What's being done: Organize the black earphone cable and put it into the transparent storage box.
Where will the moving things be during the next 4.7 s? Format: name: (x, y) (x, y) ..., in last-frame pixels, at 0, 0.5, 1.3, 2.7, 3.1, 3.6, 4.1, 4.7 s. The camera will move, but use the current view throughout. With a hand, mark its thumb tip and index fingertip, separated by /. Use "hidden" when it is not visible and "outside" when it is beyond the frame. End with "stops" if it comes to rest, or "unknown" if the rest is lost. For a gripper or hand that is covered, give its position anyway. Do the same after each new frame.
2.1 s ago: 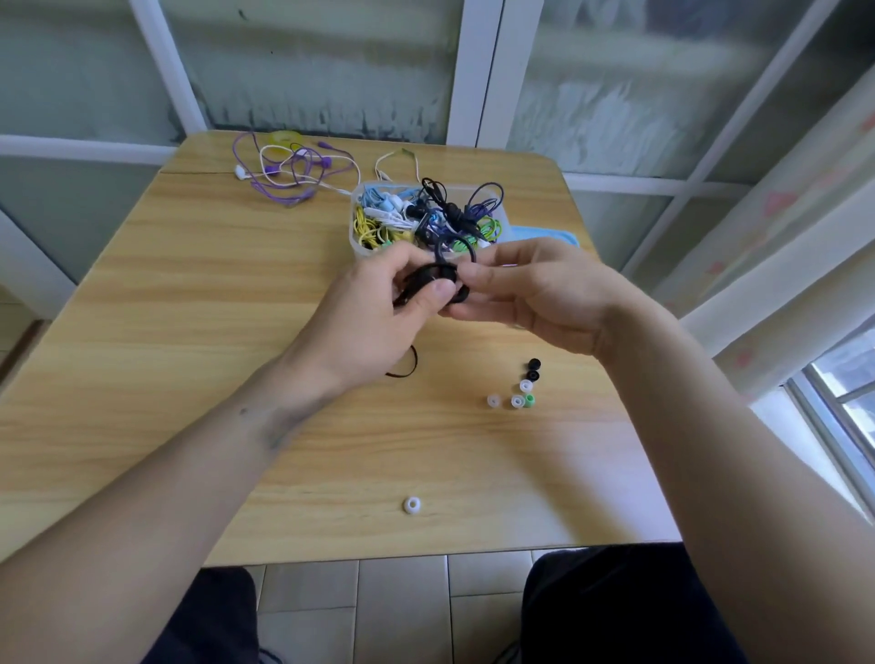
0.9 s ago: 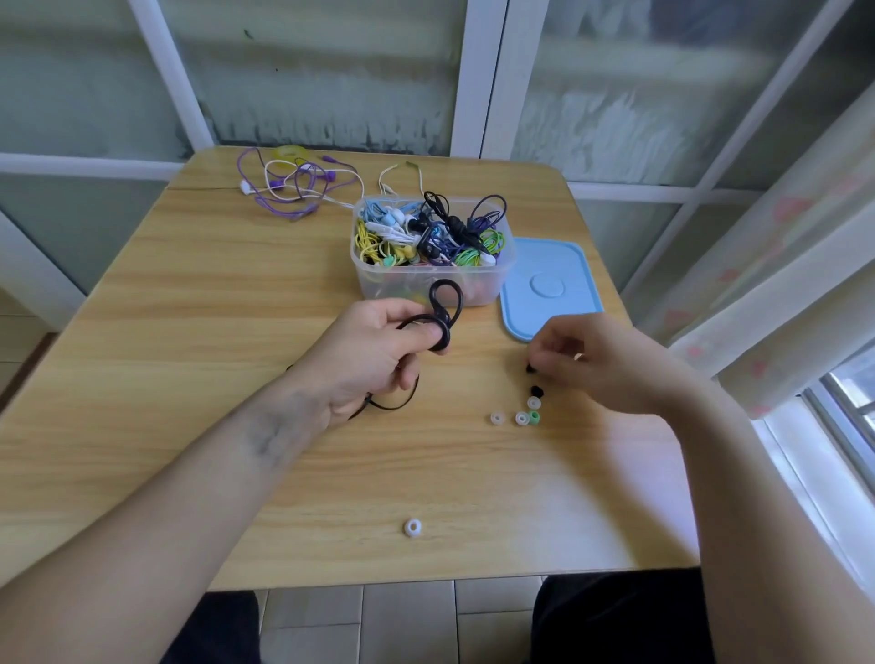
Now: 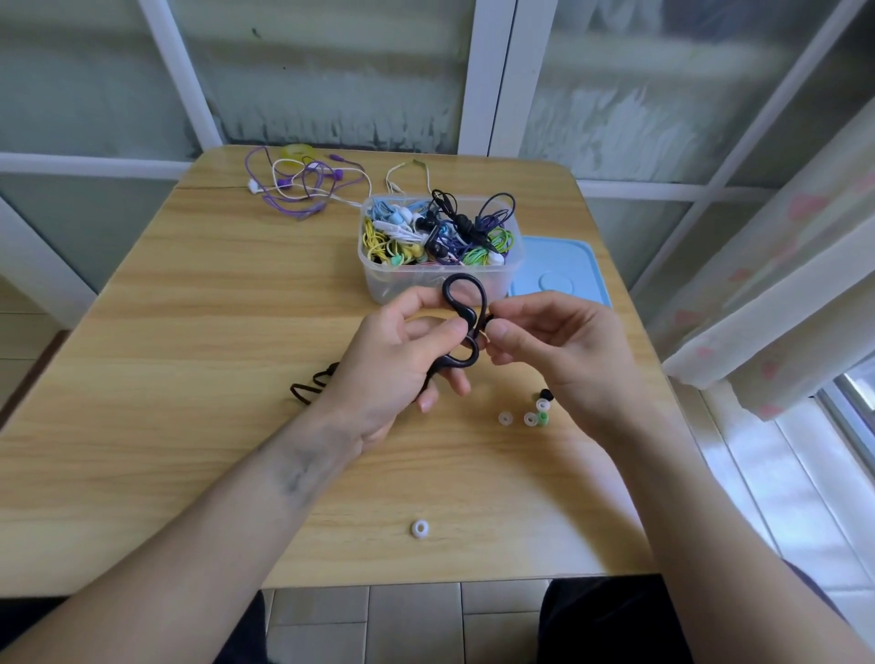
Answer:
black ear-hook earphones: (462, 329) (460, 330) (443, 328) (470, 314) (475, 317) (478, 328) (475, 346) (460, 329)
black ear tip: (488, 322) hidden hidden (487, 333) (492, 329) (494, 339) (492, 356) (477, 339)
left hand: (462, 323)/(462, 307) (463, 311)/(471, 309) (452, 326)/(448, 287) (462, 309)/(477, 290) (466, 310)/(481, 290) (475, 322)/(488, 313) (470, 342)/(484, 336) (459, 326)/(462, 321)
right hand: (496, 329)/(491, 312) (490, 329)/(489, 324) (514, 329)/(512, 315) (500, 343)/(492, 321) (501, 336)/(491, 314) (503, 346)/(489, 327) (497, 361)/(489, 346) (481, 348)/(464, 330)

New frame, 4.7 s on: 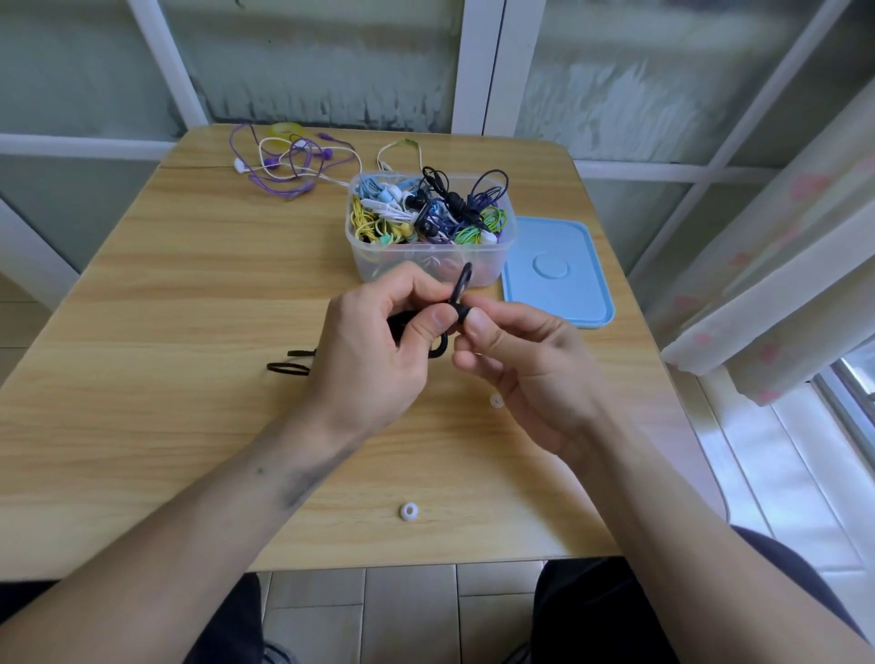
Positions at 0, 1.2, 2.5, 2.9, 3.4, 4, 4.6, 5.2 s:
black ear-hook earphones: (448, 308) (434, 322) (453, 312) (455, 312) (457, 338) (440, 306) (437, 307) (447, 323)
black ear tip: (462, 314) (449, 319) (462, 282) (465, 291) hidden hidden hidden hidden
black ear tip: (538, 376) (538, 376) hidden hidden hidden hidden (468, 319) (480, 335)
left hand: (447, 305)/(451, 299) (439, 301)/(452, 290) (467, 348)/(455, 277) (483, 345)/(454, 288) (432, 309)/(415, 305) (457, 326)/(447, 293) (453, 312)/(452, 306) (461, 328)/(464, 311)
right hand: (469, 327)/(452, 308) (498, 318)/(509, 313) (487, 338)/(482, 330) (481, 334)/(485, 344) (482, 342)/(491, 340) (479, 326)/(480, 316) (474, 328)/(479, 320) (489, 345)/(480, 329)

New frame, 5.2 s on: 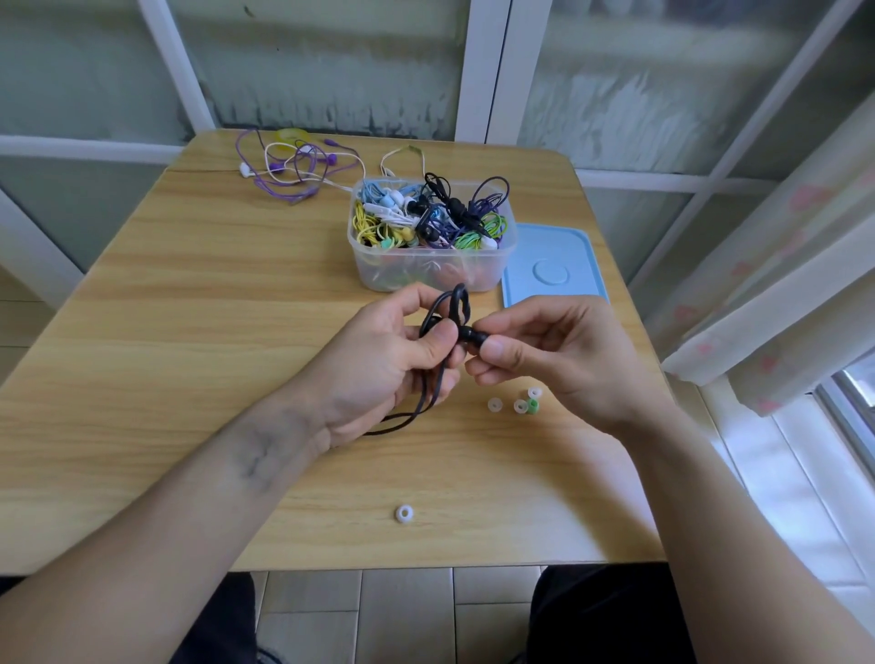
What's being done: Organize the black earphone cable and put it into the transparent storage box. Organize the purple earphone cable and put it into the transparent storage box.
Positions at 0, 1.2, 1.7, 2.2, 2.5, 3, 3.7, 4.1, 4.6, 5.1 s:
black ear-hook earphones: (446, 326) (438, 342) (419, 340) (423, 322) (435, 254) (431, 59) (419, 183) (432, 169) (422, 150) (419, 139)
purple earphones: (288, 167) (288, 167) (288, 167) (288, 167) (288, 167) (288, 167) (288, 167) (288, 167) (288, 167) (302, 153)
black ear tip: (479, 338) (466, 361) (455, 353) (459, 322) (471, 270) hidden hidden hidden hidden hidden
left hand: (460, 331)/(463, 315) (448, 357)/(445, 342) (446, 351)/(439, 335) (445, 321)/(435, 307) (453, 271)/(450, 240) (408, 51)/(407, 74) (421, 180)/(399, 158) (428, 201)/(411, 157) (368, 138)/(363, 107) (282, 174)/(279, 173)
right hand: (487, 349)/(478, 332) (470, 367)/(465, 348) (465, 355)/(456, 338) (461, 332)/(467, 317) (482, 273)/(477, 256) (502, 112)/(494, 120) (444, 184)/(433, 195) (440, 197)/(437, 170) (434, 168)/(439, 139) (428, 134)/(417, 96)

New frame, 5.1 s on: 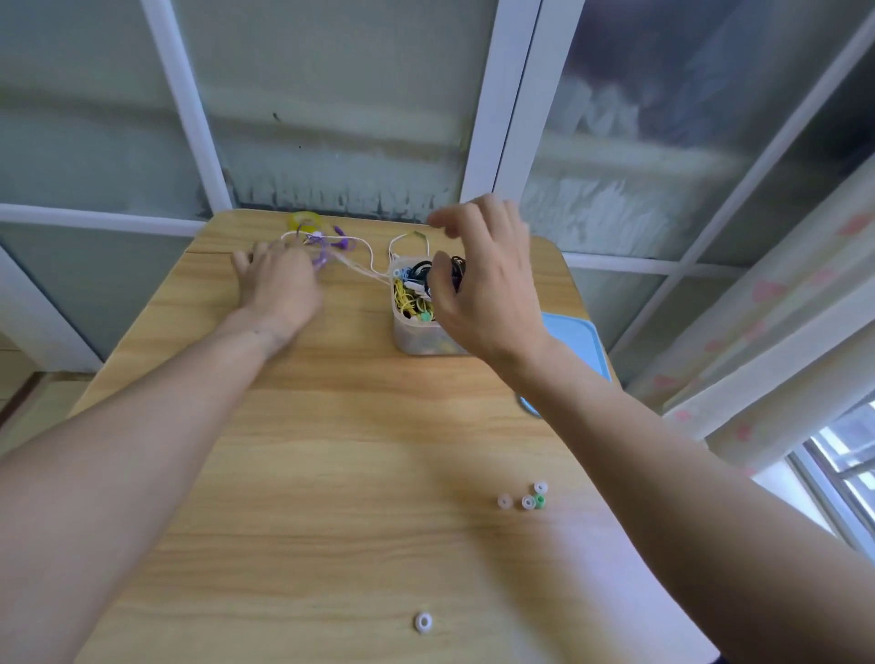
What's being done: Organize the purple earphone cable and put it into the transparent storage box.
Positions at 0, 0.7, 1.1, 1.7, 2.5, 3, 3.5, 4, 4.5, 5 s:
purple earphones: (321, 245) (365, 298) (343, 258) (305, 303) (371, 223) (450, 225) (418, 369) (445, 386) (450, 403) (420, 439)
white earphones: (358, 256) (333, 329) (340, 316) (330, 328) (356, 312) stops
left hand: (303, 265)/(299, 263) (375, 245)/(373, 258) (302, 125)/(321, 155) (279, 144)/(307, 148) (343, 269)/(359, 249) (306, 232)/(270, 240) (371, 363)/(359, 318) (405, 384)/(386, 353) (423, 395)/(416, 381) (456, 426)/(465, 393)
right hand: (450, 258)/(441, 226) (402, 255)/(402, 285) (439, 221)/(439, 269) (491, 282)/(510, 281) (480, 193)/(468, 224) (549, 213)/(558, 231) (493, 312)/(488, 307) (454, 378)/(417, 398) (464, 375)/(455, 382) (450, 411)/(436, 408)

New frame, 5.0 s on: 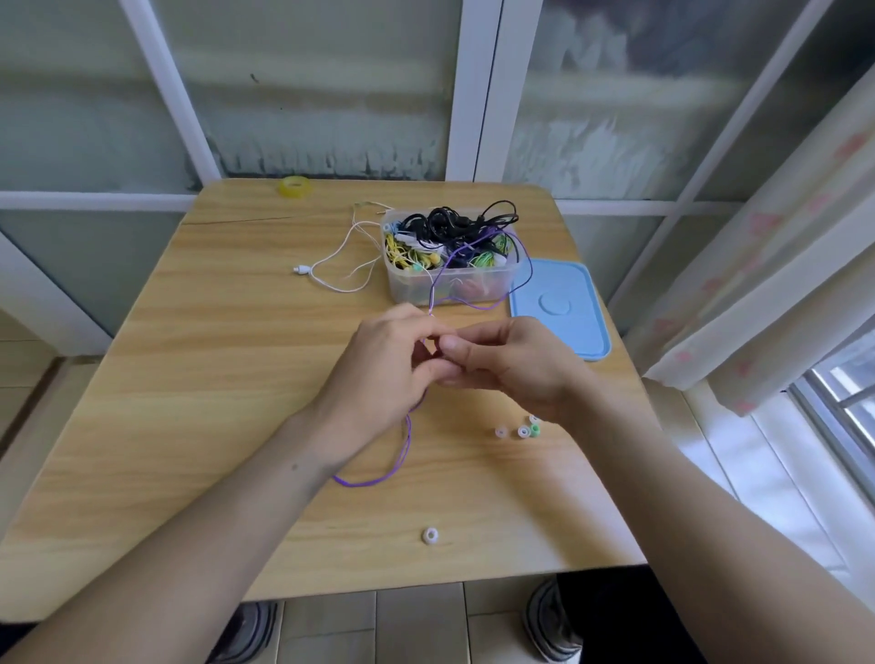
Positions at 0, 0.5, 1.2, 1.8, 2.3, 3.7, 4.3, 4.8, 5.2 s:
purple earphones: (417, 376) (427, 366) (431, 372) (437, 374) (434, 380) (437, 387) (437, 395) (438, 403) (437, 402)
translucent ear tip: (502, 431) (502, 431) (502, 431) hidden hidden (454, 368) (458, 377) (454, 387) (452, 381)
left hand: (451, 365)/(458, 333) (419, 363)/(427, 362) (437, 368)/(435, 356) (452, 387)/(456, 367) (446, 378)/(443, 364) (442, 366)/(451, 372) (444, 372)/(453, 372) (450, 382)/(451, 386) (448, 379)/(447, 381)
right hand: (445, 350)/(432, 349) (436, 371)/(447, 372) (454, 375)/(439, 358) (495, 418)/(495, 417) (487, 439)/(493, 433) (468, 380)/(457, 361) (466, 379)/(459, 373) (461, 389)/(455, 381) (457, 390)/(452, 381)

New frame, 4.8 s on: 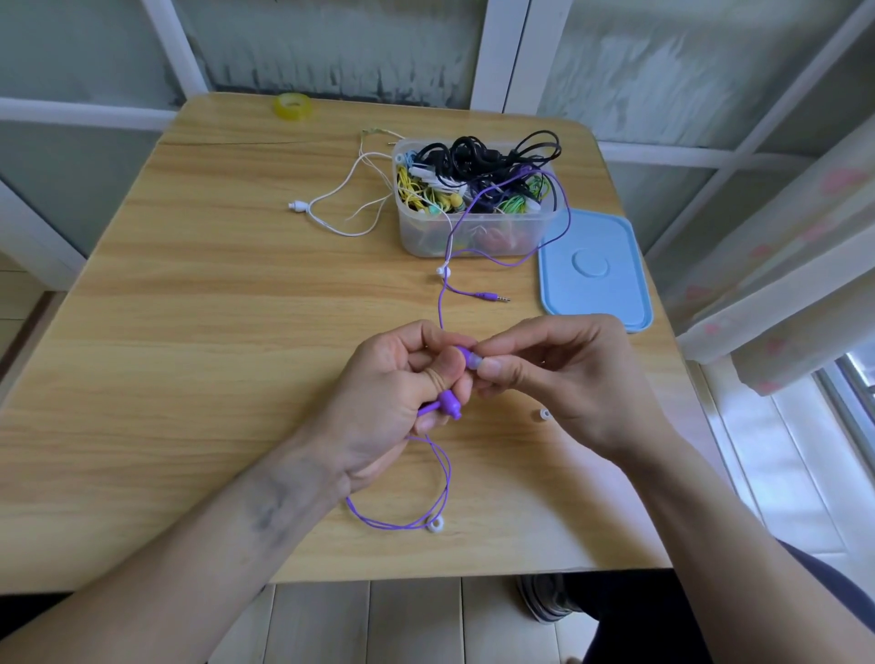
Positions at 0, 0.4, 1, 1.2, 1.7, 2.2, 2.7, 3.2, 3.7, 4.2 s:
purple earphones: (453, 379) (453, 378) (446, 365) (452, 374) (450, 364) (454, 355) (452, 367) (448, 349) stops
translucent ear tip: (473, 360) (472, 354) (464, 339) (474, 347) (470, 341) (463, 340) (457, 339) (451, 334) (432, 343) (436, 344)
white ear tip: hidden hidden hidden hidden hidden hidden (561, 395) (530, 375) (494, 352) (484, 356)
left hand: (469, 355)/(470, 359) (467, 352)/(466, 353) (451, 332)/(456, 338) (467, 342)/(463, 347) (453, 338)/(461, 338) (458, 330)/(476, 315) (445, 330)/(461, 338) (469, 363)/(467, 327) (474, 352)/(463, 327) (477, 357)/(471, 335)
right hand: (483, 365)/(474, 353) (478, 366)/(472, 353) (470, 354)/(467, 330) (479, 358)/(480, 348) (476, 352)/(456, 340) (492, 337)/(471, 327) (584, 383)/(567, 369) (554, 367)/(560, 361) (491, 369)/(490, 349) (490, 373)/(492, 351)

